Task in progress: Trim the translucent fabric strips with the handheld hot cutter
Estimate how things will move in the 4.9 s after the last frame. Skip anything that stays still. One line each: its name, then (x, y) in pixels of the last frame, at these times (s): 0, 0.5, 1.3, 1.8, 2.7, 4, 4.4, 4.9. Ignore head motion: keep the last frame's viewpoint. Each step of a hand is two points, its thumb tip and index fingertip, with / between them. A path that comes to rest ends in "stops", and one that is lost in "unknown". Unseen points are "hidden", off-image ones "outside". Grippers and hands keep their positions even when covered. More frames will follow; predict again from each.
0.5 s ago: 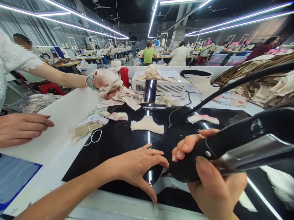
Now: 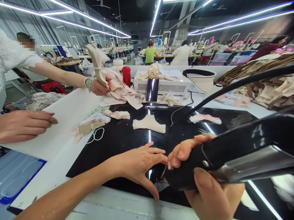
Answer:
black handheld hot cutter: (233, 154) (280, 147) (251, 142) (251, 153) (257, 172) (283, 151) (286, 173) (282, 186)
translucent fabric strip: (162, 185) (169, 174) (162, 170) (164, 172) (165, 171) (177, 174) stops
left hand: (160, 208)/(178, 165) (152, 173)/(152, 175) (167, 204)/(169, 166) (168, 204)/(174, 166) (167, 202)/(172, 165) (172, 201)/(178, 184) (173, 210)/(181, 186) (173, 208)/(181, 185)
right hand: (196, 161)/(198, 141) (239, 147)/(246, 131) (209, 149)/(218, 132) (220, 161)/(221, 137) (230, 179)/(227, 151) (237, 157)/(246, 138) (253, 177)/(248, 148) (253, 192)/(244, 155)

